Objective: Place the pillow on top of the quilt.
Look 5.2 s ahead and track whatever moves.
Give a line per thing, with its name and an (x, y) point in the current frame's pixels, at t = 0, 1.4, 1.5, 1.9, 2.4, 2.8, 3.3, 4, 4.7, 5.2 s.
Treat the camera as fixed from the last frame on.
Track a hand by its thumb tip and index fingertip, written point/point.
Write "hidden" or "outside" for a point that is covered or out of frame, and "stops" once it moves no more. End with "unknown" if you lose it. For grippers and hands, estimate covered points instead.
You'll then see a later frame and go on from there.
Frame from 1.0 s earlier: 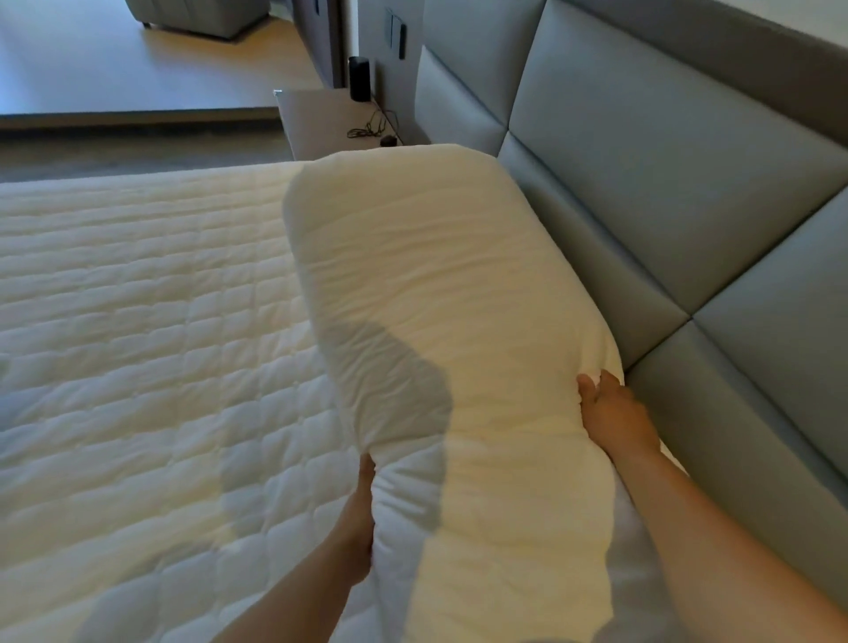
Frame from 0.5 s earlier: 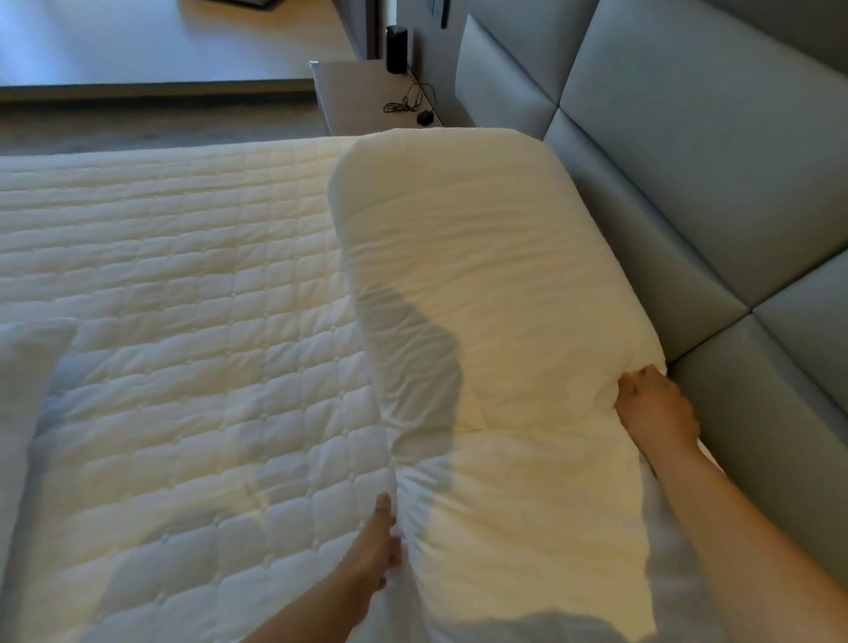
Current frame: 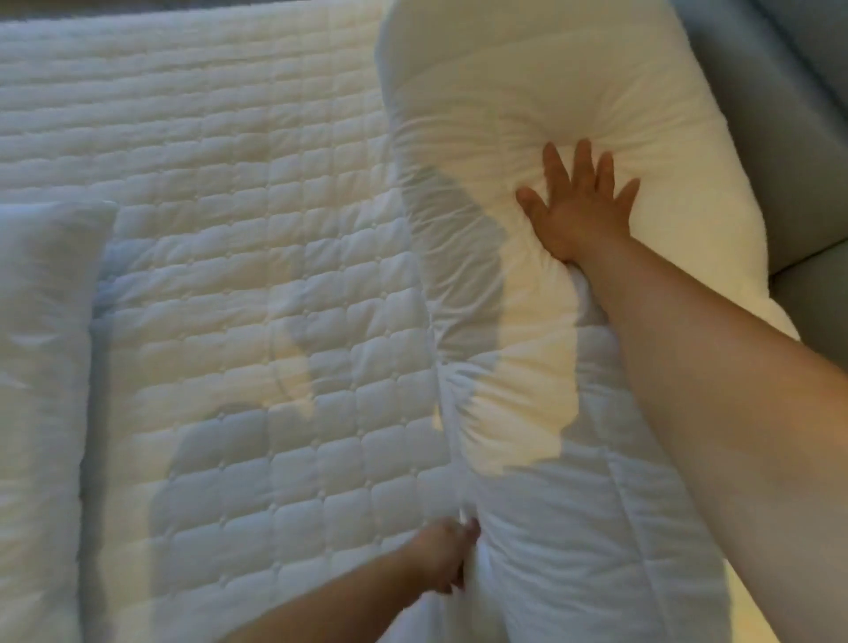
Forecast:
folded white quilt: (590, 285) (567, 313) stops
white pillow: (40, 411) (40, 411) (40, 411) (40, 411) (40, 411) (40, 411) (40, 411) outside outside (733, 202)
left hand: (464, 528)/(460, 562) (506, 143)/(508, 105) (502, 145)/(505, 110) (506, 144)/(507, 109) (555, 218)/(550, 177) (485, 285)/(480, 234) outside outside outside (585, 80)/(538, 139)
right hand: (522, 192)/(550, 152) (580, 104)/(603, 69) (566, 143)/(592, 108) (574, 148)/(580, 126) (542, 364)/(551, 318) (572, 530)/(617, 487) (11, 553)/(131, 451) outside/(45, 428) (52, 378)/(173, 326) outside

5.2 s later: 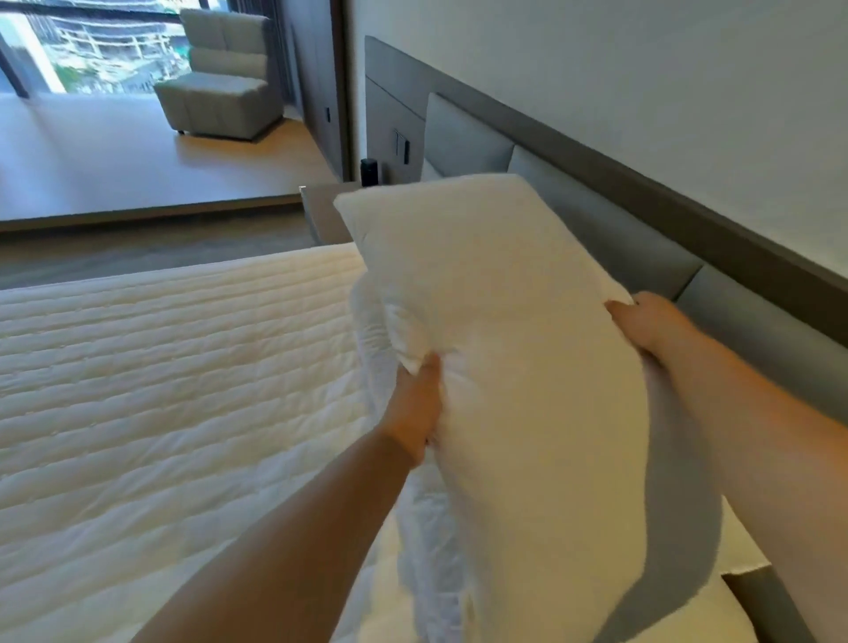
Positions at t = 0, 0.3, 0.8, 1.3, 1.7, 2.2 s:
white pillow: (530, 371) (531, 404) (506, 389) stops
left hand: (437, 347)/(430, 359) (469, 424)/(473, 453) (517, 272)/(513, 244) (482, 335)/(480, 315) (478, 334)/(477, 314) (390, 311)/(367, 297)
right hand: (606, 299)/(627, 302) (594, 374)/(610, 384) (514, 419)/(537, 383) (486, 447)/(498, 425) (481, 450)/(496, 426) (465, 547)/(472, 495)

